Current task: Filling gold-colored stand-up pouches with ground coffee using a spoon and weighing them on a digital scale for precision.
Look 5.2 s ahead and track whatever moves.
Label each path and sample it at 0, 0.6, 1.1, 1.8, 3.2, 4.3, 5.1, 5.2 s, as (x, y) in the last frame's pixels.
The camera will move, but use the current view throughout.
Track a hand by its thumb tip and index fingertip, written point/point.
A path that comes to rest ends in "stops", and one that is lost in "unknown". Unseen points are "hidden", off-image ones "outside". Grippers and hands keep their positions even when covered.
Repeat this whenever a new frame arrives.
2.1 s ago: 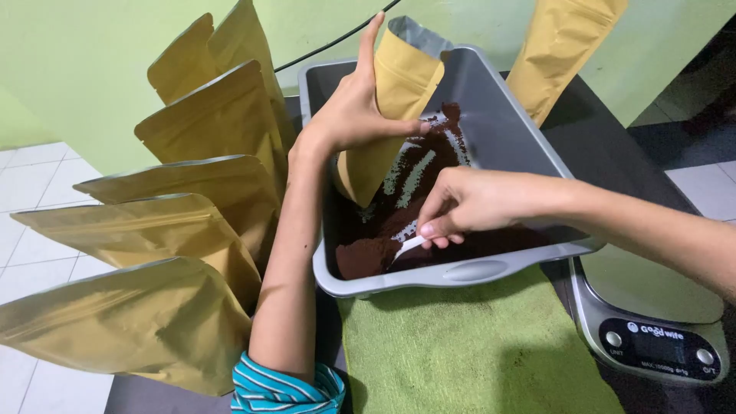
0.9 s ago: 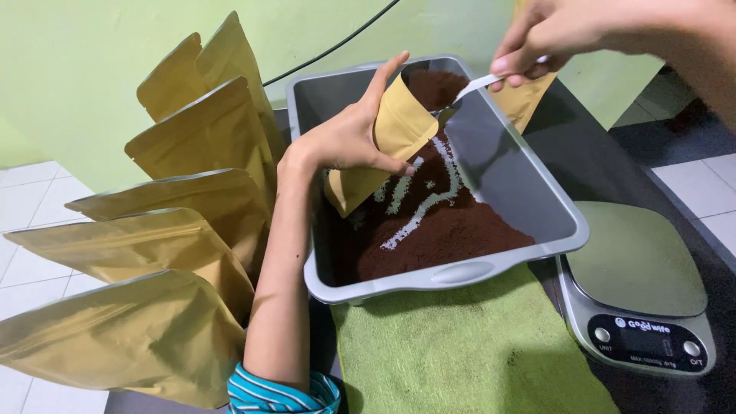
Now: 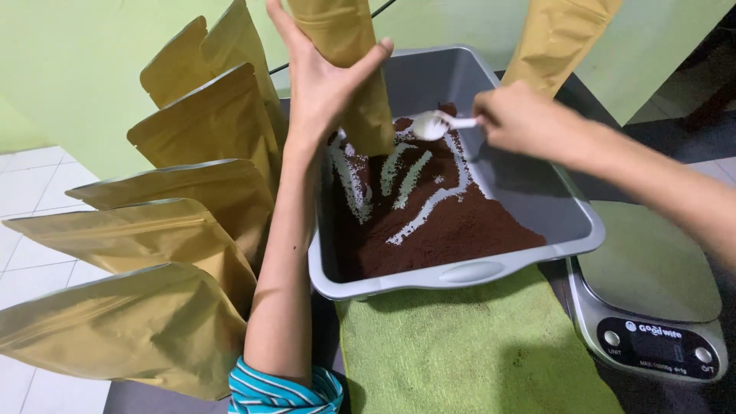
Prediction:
white plastic spoon: (449, 123) (398, 145) (396, 248) (488, 137) (528, 238) (568, 221) stops
gold stand-up pouch: (351, 63) (343, 53) (359, 66) (381, 105) (437, 53) (510, 384) outside outside
left hand: (391, 38)/outside (384, 32)/outside (401, 61)/outside (409, 124)/(364, 1) (479, 47)/outside outside/(457, 413) (622, 322)/(654, 305) (630, 287)/(672, 282)
right hand: (494, 125)/(479, 130) (446, 144)/(442, 147) (413, 235)/(421, 244) (540, 128)/(527, 138) (546, 238)/(534, 219) (560, 395)/(535, 376) outside outside

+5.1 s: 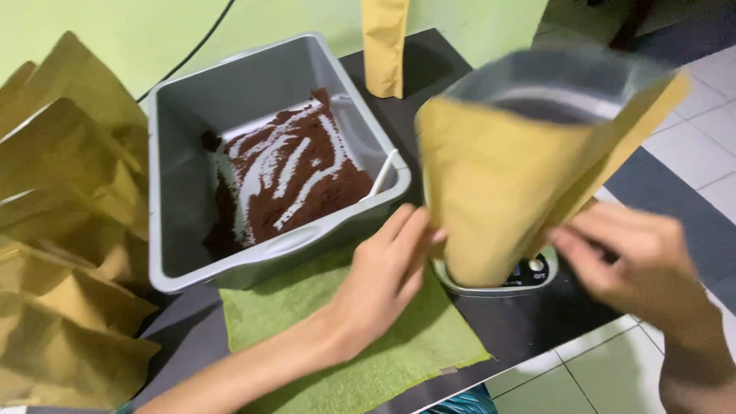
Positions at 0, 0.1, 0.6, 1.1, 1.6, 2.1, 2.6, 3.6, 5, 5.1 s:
gold stand-up pouch: (523, 173) (562, 138) (517, 104) (517, 104) (517, 104) (515, 113) (421, 226) (342, 310) (280, 357) (267, 363)
left hand: (425, 249)/(439, 229) (441, 219)/(460, 207) (452, 154)/(436, 125) (457, 160)/(440, 131) (458, 164)/(443, 134) (456, 157)/(459, 158) (321, 299)/(330, 299) (294, 389)/(274, 291) (287, 336)/(279, 288) (267, 345)/(268, 315)
right hand: (554, 234)/(560, 235) (579, 196)/(588, 208) (609, 127)/(594, 130) (599, 138)/(585, 146) (592, 142)/(579, 149) (541, 160)/(544, 168) (466, 267)/(469, 261) (399, 338)/(393, 284) (365, 293)/(354, 284) (359, 299)/(360, 291)

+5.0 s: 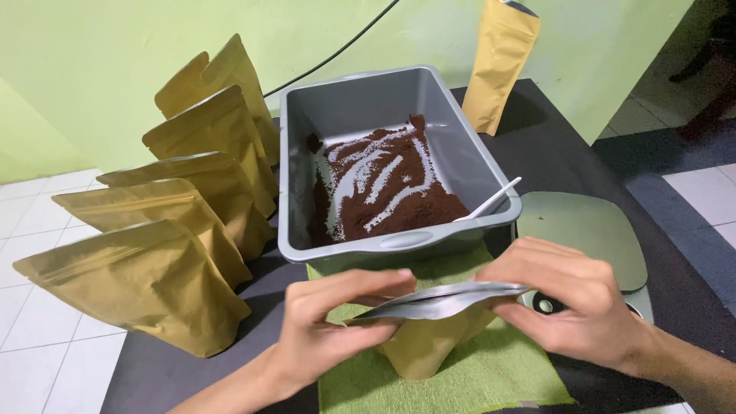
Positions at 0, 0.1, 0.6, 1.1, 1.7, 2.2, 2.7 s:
left hand: (403, 320)/(406, 276) (401, 320)/(404, 295) (401, 317)/(397, 300) (431, 309)/(427, 299) (418, 318)/(417, 312) (381, 314)/(388, 305) (401, 306)/(416, 286)
right hand: (481, 298)/(475, 287) (479, 301)/(481, 294) (480, 315)/(496, 309) (446, 310)/(448, 311) (434, 312)/(448, 313) (491, 297)/(487, 293) (435, 303)/(428, 288)

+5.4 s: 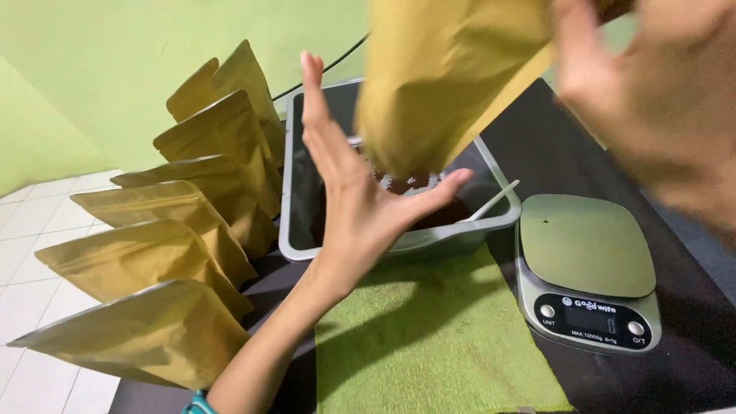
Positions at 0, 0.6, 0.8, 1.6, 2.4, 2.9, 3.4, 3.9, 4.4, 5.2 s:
white plastic spoon: (491, 202) (491, 202) (478, 219) hidden hidden (367, 197) (378, 179) (386, 188) (394, 198) (461, 208)
gold stand-up pouch: hidden (359, 73) (340, 68) (300, 58) (282, 56) (294, 60) (295, 66) (299, 68) (323, 78) (319, 92)
left hand: (468, 175)/(308, 67) (358, 121)/(290, 36) (377, 104)/(249, 44) (343, 85)/(195, 36) (341, 88)/(186, 30) (342, 84)/(200, 31) (344, 82)/(210, 38) (347, 84)/(210, 40) (367, 100)/(245, 52) (359, 103)/(258, 64)

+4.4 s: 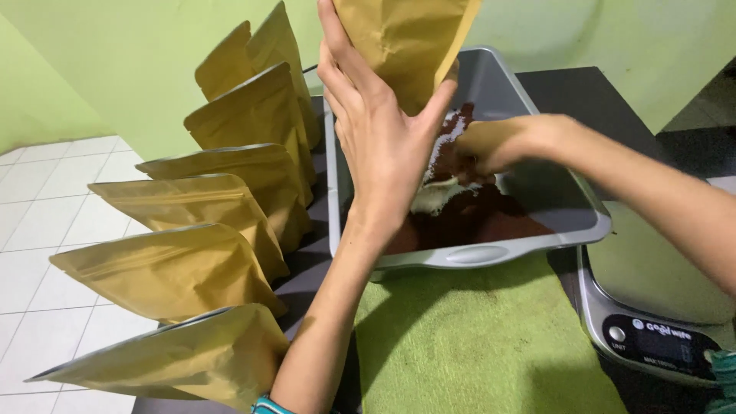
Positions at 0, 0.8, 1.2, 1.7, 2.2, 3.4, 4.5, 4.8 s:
white plastic spoon: (442, 190) (522, 207) (466, 233) (412, 247) (414, 243) (435, 228) stops
gold stand-up pouch: (405, 48) (397, 66) (401, 81) (398, 80) (459, 146) (478, 128) (491, 107) (473, 109)
left hand: (449, 79)/(320, 7) (439, 81)/(326, 24) (442, 71)/(342, 23) (440, 65)/(342, 12) (399, 73)/(360, 17) (418, 92)/(390, 59) (465, 160)/(464, 90) (488, 166)/(432, 19)
right hand: (478, 167)/(468, 172) (533, 182)/(537, 178) (462, 223)/(479, 218) (413, 236)/(408, 242) (410, 234)/(422, 236) (447, 135)/(481, 116) (525, 46)/(553, 69) (490, 48)/(533, 69)

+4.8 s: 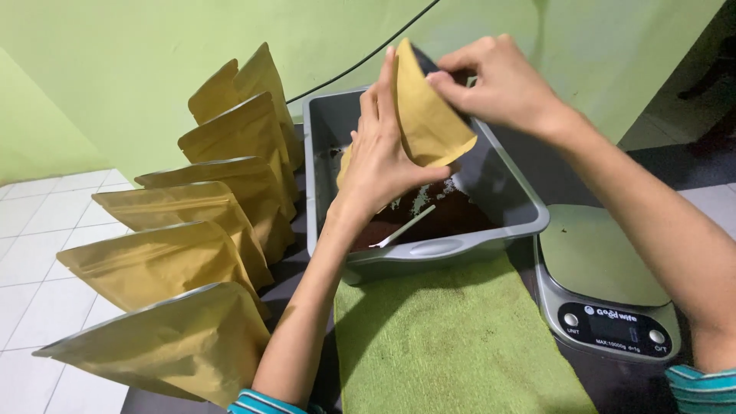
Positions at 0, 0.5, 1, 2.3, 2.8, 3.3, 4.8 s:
white plastic spoon: (404, 228) (397, 232) (374, 241) (404, 196) (424, 186) (419, 149) (387, 229)
gold stand-up pouch: (420, 121) (374, 88) (360, 86) (348, 90) (349, 90) (351, 88) (371, 93)
left hand: (447, 172)/(388, 54) (407, 115)/(330, 47) (401, 113)/(304, 46) (398, 95)/(280, 49) (401, 95)/(284, 48) (401, 94)/(280, 45) (413, 107)/(307, 51)
right hand: (438, 76)/(473, 91) (416, 224)/(435, 216) (407, 232)/(392, 231) (445, 191)/(413, 182) (460, 172)/(454, 181) (448, 156)/(444, 159) (401, 223)/(387, 228)

